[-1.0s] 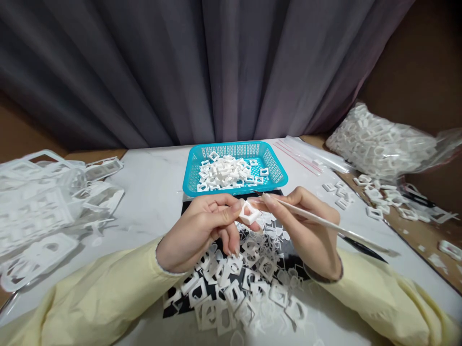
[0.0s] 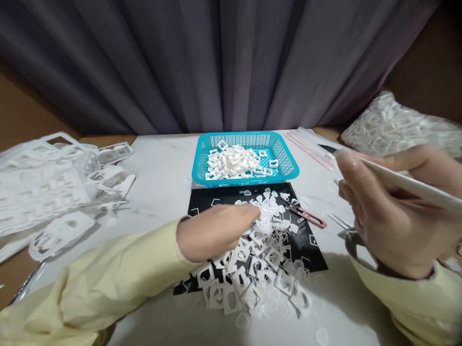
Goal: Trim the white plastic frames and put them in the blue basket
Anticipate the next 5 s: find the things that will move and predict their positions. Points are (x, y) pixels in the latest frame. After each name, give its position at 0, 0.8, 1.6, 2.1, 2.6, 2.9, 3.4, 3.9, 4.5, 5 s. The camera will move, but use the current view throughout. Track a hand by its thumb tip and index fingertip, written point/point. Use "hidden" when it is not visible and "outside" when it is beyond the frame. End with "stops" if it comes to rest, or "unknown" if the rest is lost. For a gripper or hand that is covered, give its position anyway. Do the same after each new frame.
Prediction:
white-wrapped craft knife: (397, 179) (311, 200) (304, 192) (342, 222) (346, 241) (350, 255) (296, 263) (366, 207) (359, 235) (336, 198)
small white plastic frame: hidden (262, 210) (260, 220) (258, 206) (258, 208) (258, 208) (254, 201) (254, 209) (256, 213) (256, 216)
left hand: (244, 226)/(250, 234) (254, 206)/(254, 208) (269, 209)/(266, 215) (262, 199)/(271, 202) (260, 199)/(266, 205) (259, 199)/(267, 206) (253, 196)/(265, 202) (255, 198)/(270, 210) (258, 200)/(269, 209) (262, 200)/(269, 213)
right hand: (337, 170)/(354, 174) (275, 218)/(296, 225) (271, 222)/(277, 222) (286, 215)/(285, 221) (287, 222)/(274, 216) (293, 223)/(278, 222) (275, 221)/(276, 226) (291, 205)/(325, 220) (291, 221)/(313, 237) (319, 186)/(311, 169)

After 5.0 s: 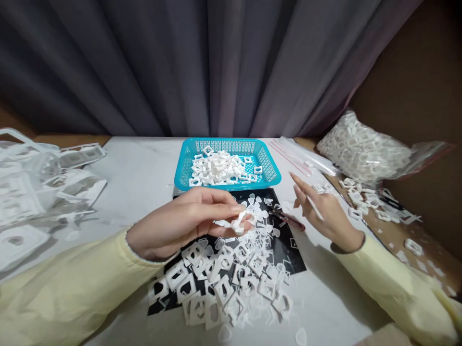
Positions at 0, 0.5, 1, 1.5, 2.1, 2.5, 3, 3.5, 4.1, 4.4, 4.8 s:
white-wrapped craft knife: (312, 204) (301, 218) (328, 264) (320, 264) (320, 264) (320, 265) (329, 268) (325, 262) (322, 264) (322, 264) (337, 255)
small white plastic frame: (239, 223) (242, 227) (243, 235) (243, 239) (243, 240) (243, 240) (243, 240) (245, 230) (247, 226) (245, 225) (248, 221)
pink thread snips: (290, 219) (289, 210) (278, 231) (271, 232) (272, 233) (273, 234) (277, 234) (278, 237) (272, 239) (271, 238) (278, 232)
left hand: (245, 208)/(252, 219) (251, 213)/(255, 225) (252, 221)/(252, 234) (253, 223)/(254, 238) (254, 225)/(253, 243) (255, 225)/(254, 241) (254, 226)/(253, 240) (256, 221)/(255, 228) (255, 220)/(255, 234) (253, 220)/(254, 233) (254, 216)/(254, 227)
right hand: (297, 192)/(291, 177) (290, 212)/(285, 204) (291, 246)/(287, 226) (293, 250)/(280, 221) (297, 255)/(273, 224) (298, 257)/(275, 224) (304, 256)/(280, 224) (278, 256)/(268, 246) (272, 254)/(267, 255) (271, 251)/(268, 258) (283, 244)/(277, 248)

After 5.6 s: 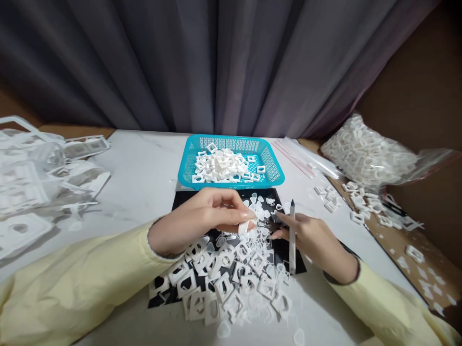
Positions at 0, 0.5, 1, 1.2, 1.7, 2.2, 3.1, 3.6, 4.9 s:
white-wrapped craft knife: (292, 237) (304, 234) (327, 237) (311, 220) (292, 202) (374, 220) (332, 254) (306, 249) (332, 230)
small white plastic frame: (246, 227) (256, 217) (259, 209) (256, 207) (246, 203) (249, 208) (247, 211) (253, 212) (244, 210)
pink thread snips: (279, 222) (286, 227) (302, 237) stops
left hand: (257, 213)/(250, 221) (256, 214)/(258, 216) (262, 214)/(264, 215) (255, 208)/(258, 212) (250, 202)/(239, 203) (253, 206)/(248, 211) (253, 207)/(244, 210) (258, 211)/(253, 217) (242, 219)/(248, 213)
right hand: (275, 234)/(276, 217) (261, 225)/(262, 219) (273, 212)/(270, 218) (260, 206)/(265, 208) (254, 200)/(257, 201) (294, 212)/(286, 195) (273, 219)/(289, 241) (268, 201)/(278, 224) (268, 213)/(274, 225)

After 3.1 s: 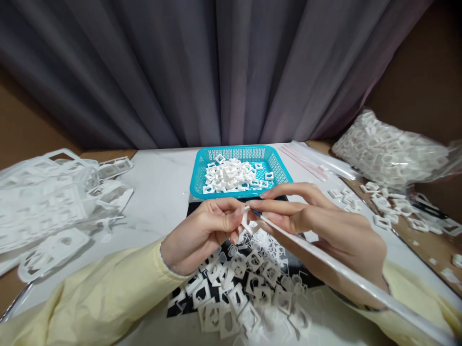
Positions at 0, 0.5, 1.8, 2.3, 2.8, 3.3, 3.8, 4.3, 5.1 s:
white-wrapped craft knife: (334, 263) (310, 258) (333, 239) (327, 237) (316, 270) (316, 263) (312, 264) (340, 247) (339, 231)
small white plastic frame: (249, 221) (256, 221) (248, 220) (247, 217) (248, 217) (248, 216) (247, 214) (248, 209) (247, 199)
left hand: (254, 217)/(247, 220) (260, 221)/(257, 227) (247, 228)/(251, 222) (247, 209)/(244, 218) (248, 210)/(244, 217) (249, 209)/(243, 220) (249, 208)/(242, 219) (246, 205)/(243, 216) (244, 194)/(246, 199)
right hand: (275, 228)/(290, 250) (271, 210)/(281, 233) (270, 222)/(275, 234) (271, 226)/(278, 239) (266, 233)/(263, 242) (266, 228)/(264, 242) (264, 226)/(257, 227) (277, 212)/(275, 214) (275, 209)/(274, 213)

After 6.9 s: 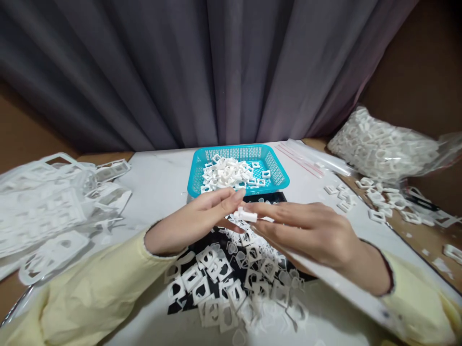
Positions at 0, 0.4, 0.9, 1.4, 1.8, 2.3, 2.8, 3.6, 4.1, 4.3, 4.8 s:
white-wrapped craft knife: (318, 269) (312, 277) (310, 276) (335, 249) (328, 253) (288, 278) (280, 240) (329, 259) (326, 262) (288, 287) (299, 247)
small white plastic frame: (244, 217) (240, 206) (239, 210) (240, 213) (240, 217) (240, 215) (246, 238) (242, 220) (241, 217) stops
left hand: (248, 193)/(250, 216) (241, 193)/(249, 206) (241, 196)/(254, 210) (241, 200)/(247, 221) (242, 203)/(241, 225) (243, 202)/(239, 219) (250, 212)/(252, 236) (246, 204)/(247, 225) unknown
right hand: (272, 233)/(257, 237) (273, 233)/(255, 228) (263, 241)/(250, 237) (281, 231)/(270, 226) (270, 226)/(266, 231) (263, 233)/(257, 233) (262, 206)/(261, 212) (269, 231)/(271, 239) (270, 231)/(261, 233) (264, 236)/(248, 230) (266, 209)/(255, 208)

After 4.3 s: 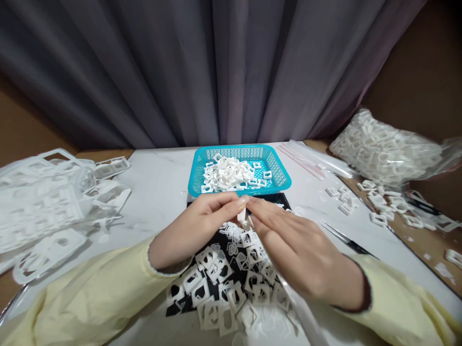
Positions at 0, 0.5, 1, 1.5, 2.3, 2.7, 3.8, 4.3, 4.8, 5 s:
white-wrapped craft knife: (294, 293) (305, 251) (334, 234) (329, 251) (323, 226) (335, 248) (311, 236) (339, 222) (344, 230) (349, 223)
small white plastic frame: (244, 217) (242, 219) (242, 218) (242, 219) (245, 220) (244, 219) (242, 221) (244, 223) (255, 222) (250, 210)
left hand: (248, 205)/(248, 223) (249, 198)/(251, 222) (249, 199)/(247, 222) (250, 200)/(243, 226) (251, 205)/(247, 225) (250, 203)/(251, 222) (251, 201)/(250, 229) (252, 207)/(242, 230) (262, 226)/(249, 222) (261, 217)/(249, 216)
right hand: (269, 239)/(252, 232) (270, 211)/(259, 210) (269, 218)/(278, 226) (273, 225)/(273, 237) (268, 221)/(277, 230) (272, 224)/(279, 236) (269, 208)/(267, 213) (273, 222)/(292, 236) (275, 220)/(272, 224) (282, 218)/(278, 221)

